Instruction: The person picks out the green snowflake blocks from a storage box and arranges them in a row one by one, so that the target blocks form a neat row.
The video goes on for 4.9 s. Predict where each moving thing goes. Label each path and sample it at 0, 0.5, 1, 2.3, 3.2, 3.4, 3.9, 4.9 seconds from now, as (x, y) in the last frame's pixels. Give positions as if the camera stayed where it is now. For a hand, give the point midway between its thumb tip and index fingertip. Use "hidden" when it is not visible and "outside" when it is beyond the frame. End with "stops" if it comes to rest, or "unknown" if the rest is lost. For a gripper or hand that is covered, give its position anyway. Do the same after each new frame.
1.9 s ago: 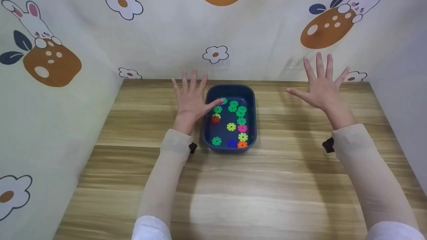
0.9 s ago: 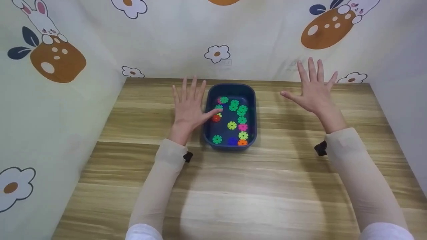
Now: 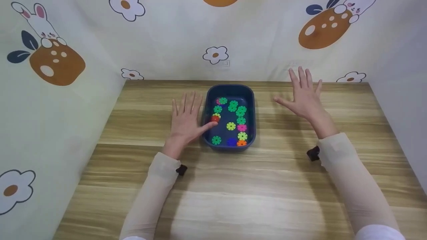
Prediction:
left hand: (206, 111) (205, 117) (205, 125) (207, 133) stops
right hand: (279, 85) (275, 87) (270, 90) (250, 93) (231, 103) (226, 107) (219, 118) (213, 136)

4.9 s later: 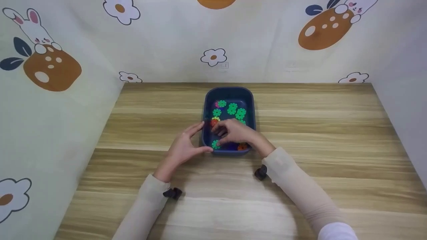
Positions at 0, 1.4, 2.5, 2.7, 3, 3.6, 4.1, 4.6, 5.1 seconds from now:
green snowflake block: (216, 145) (216, 147) (214, 143) (214, 141) (215, 138) (217, 129) (221, 122) (226, 115) (234, 106)
right hand: (211, 140) (213, 147) (212, 140) (212, 139) (214, 137) (216, 128) (219, 121) (225, 113) (234, 105)

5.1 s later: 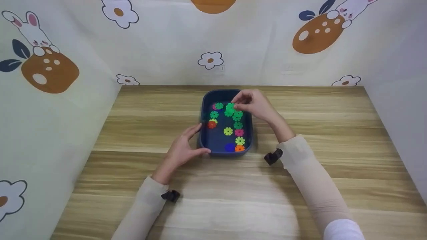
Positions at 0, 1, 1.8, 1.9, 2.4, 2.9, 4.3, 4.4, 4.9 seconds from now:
green snowflake block: (230, 107) (251, 95) (260, 94) (260, 95) (261, 98) (262, 102) (261, 107) stops
right hand: (231, 107) (251, 93) (261, 94) (261, 95) (262, 98) (264, 103) (265, 103) (264, 102) (262, 99)

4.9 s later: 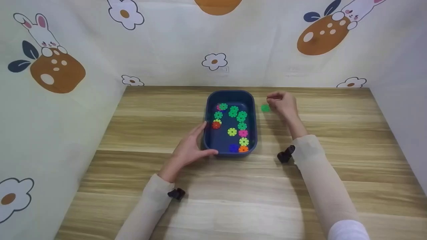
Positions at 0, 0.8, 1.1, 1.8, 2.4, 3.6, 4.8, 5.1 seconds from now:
green snowflake block: (218, 115) (218, 115) (218, 115) (218, 115) (215, 118) (212, 130) (216, 147) (215, 144)
right hand: (265, 100) (250, 96) (241, 97) (223, 108) (215, 117) (209, 131) (214, 149) (212, 143)

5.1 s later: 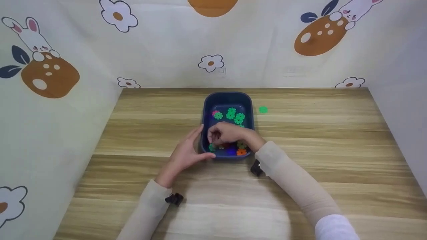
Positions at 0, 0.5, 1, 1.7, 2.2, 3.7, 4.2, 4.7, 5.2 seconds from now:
green snowflake block: (212, 147) (212, 130) (220, 116) (239, 103) (253, 100) (271, 106) (273, 107) stops
right hand: (210, 146) (209, 129) (220, 114) (239, 101) (253, 99) (272, 106) (274, 108) (276, 106) (275, 101)

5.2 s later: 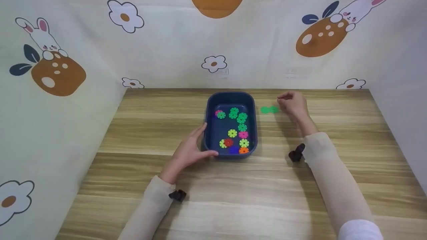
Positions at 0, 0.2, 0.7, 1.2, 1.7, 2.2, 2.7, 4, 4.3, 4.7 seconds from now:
green snowflake block: (221, 115) (221, 115) (221, 115) (221, 115) (221, 115) (221, 115) (221, 115) (218, 131) stops
right hand: (276, 102) (274, 99) (264, 95) (252, 96) (238, 99) (224, 105) (221, 109) (216, 132) stops

